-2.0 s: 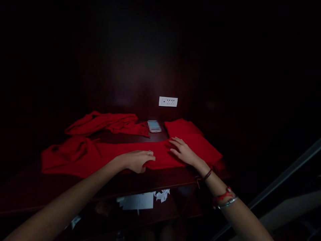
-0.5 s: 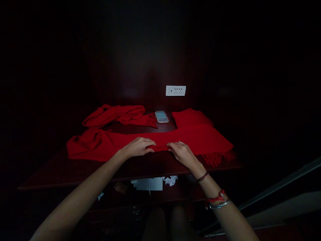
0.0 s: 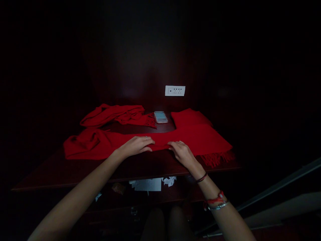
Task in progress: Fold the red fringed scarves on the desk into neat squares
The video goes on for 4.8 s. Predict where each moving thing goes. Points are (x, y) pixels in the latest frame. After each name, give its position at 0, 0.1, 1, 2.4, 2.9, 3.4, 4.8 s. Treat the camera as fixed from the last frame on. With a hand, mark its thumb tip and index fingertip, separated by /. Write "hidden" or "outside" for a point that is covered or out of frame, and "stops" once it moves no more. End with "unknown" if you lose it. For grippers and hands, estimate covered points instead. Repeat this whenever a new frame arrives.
left hand: (152, 149)/(153, 146) (153, 149)/(154, 146) (153, 149)/(153, 147) (161, 140)/(164, 136) (167, 135)/(167, 136) (155, 156)/(159, 151) (147, 155)/(154, 151)
right hand: (171, 148)/(167, 145) (171, 148)/(167, 145) (171, 148)/(172, 149) (182, 156)/(179, 158) (184, 157)/(180, 160) (182, 156)/(179, 157) (164, 154)/(160, 152)

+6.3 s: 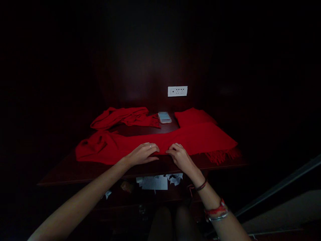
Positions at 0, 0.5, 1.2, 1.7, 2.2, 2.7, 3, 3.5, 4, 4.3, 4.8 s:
left hand: (158, 158)/(158, 154) (159, 155)/(156, 154) (139, 154)/(141, 153) (127, 150)/(128, 151) (128, 151)/(128, 150) (114, 155)/(112, 153) (103, 146)/(104, 146) (76, 133)/(78, 131) (120, 154)/(121, 153) (109, 155)/(110, 156) (103, 150)/(107, 150)
right hand: (170, 152)/(165, 154) (166, 154)/(163, 154) (167, 154)/(166, 156) (168, 153)/(167, 155) (139, 154)/(139, 154) (138, 154)/(139, 156) (140, 153)/(140, 155) (141, 153)/(141, 155) (139, 157)/(139, 159) (139, 160)/(139, 161) (139, 157)/(138, 159)

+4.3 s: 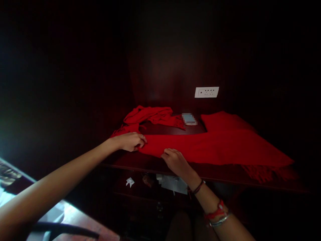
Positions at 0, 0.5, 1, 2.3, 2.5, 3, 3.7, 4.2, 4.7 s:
left hand: (139, 148)/(139, 149) (134, 143)/(137, 144) (120, 141)/(122, 142) unknown
right hand: (164, 158)/(164, 159) (165, 155)/(163, 157) (163, 158)/(162, 159) (180, 169)/(174, 160) (186, 169)/(181, 158) (198, 170)/(191, 160) (187, 161)/(180, 156) (188, 165)/(179, 159) (188, 164)/(179, 158)

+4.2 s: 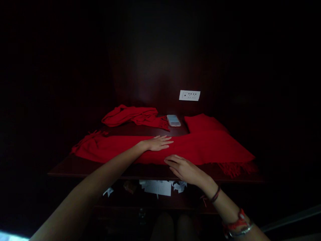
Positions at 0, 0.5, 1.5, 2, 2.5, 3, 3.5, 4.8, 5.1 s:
left hand: (168, 146)/(173, 142) (159, 144)/(165, 140) (153, 144)/(159, 141) (165, 148)/(172, 145) (171, 147)/(177, 143) (182, 146)/(189, 143) (184, 145)/(189, 142) (152, 144)/(158, 139) (147, 141)/(153, 136)
right hand: (171, 168)/(163, 162) (172, 167)/(163, 161) (173, 169)/(163, 161) (174, 168)/(162, 162) (175, 166)/(166, 159) (182, 168)/(178, 157) (182, 168)/(179, 157) (159, 170)/(152, 158) (159, 168)/(151, 157)

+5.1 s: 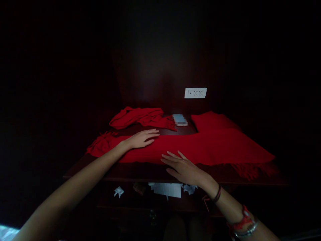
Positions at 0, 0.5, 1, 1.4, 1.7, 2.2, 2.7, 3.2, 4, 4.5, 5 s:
left hand: (154, 142)/(160, 137) (149, 147)/(156, 141) (142, 156)/(150, 147) (144, 150)/(150, 139) (140, 144)/(145, 137) (132, 163)/(140, 158) (131, 163)/(139, 159) (129, 164)/(139, 159) (127, 168)/(137, 161) (140, 163)/(149, 158) (145, 170)/(155, 161)
right hand: (168, 170)/(160, 159) (163, 169)/(152, 162) (165, 171)/(153, 167) (163, 167)/(151, 162) (163, 168)/(152, 163) (152, 144)/(146, 142) (143, 146)/(138, 141) (136, 142)/(130, 139) (148, 147)/(143, 142) (159, 158)/(152, 152) (157, 140)/(154, 135)

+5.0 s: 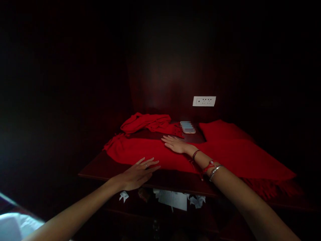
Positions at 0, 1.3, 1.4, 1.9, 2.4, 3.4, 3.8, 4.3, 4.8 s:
left hand: (151, 175)/(161, 167) (150, 160)/(162, 160) (152, 158)/(162, 158) (161, 160)/(161, 158) (160, 157)/(159, 157) (163, 157)/(166, 158) (168, 157)/(173, 150) (173, 148)/(176, 143) (172, 148)/(176, 143)
right hand: (164, 147)/(160, 141) (183, 171)/(179, 164) (184, 168)/(180, 164) (185, 163)/(182, 161) (175, 164)/(174, 157) (178, 167)/(176, 168) (178, 173)/(176, 172) stops

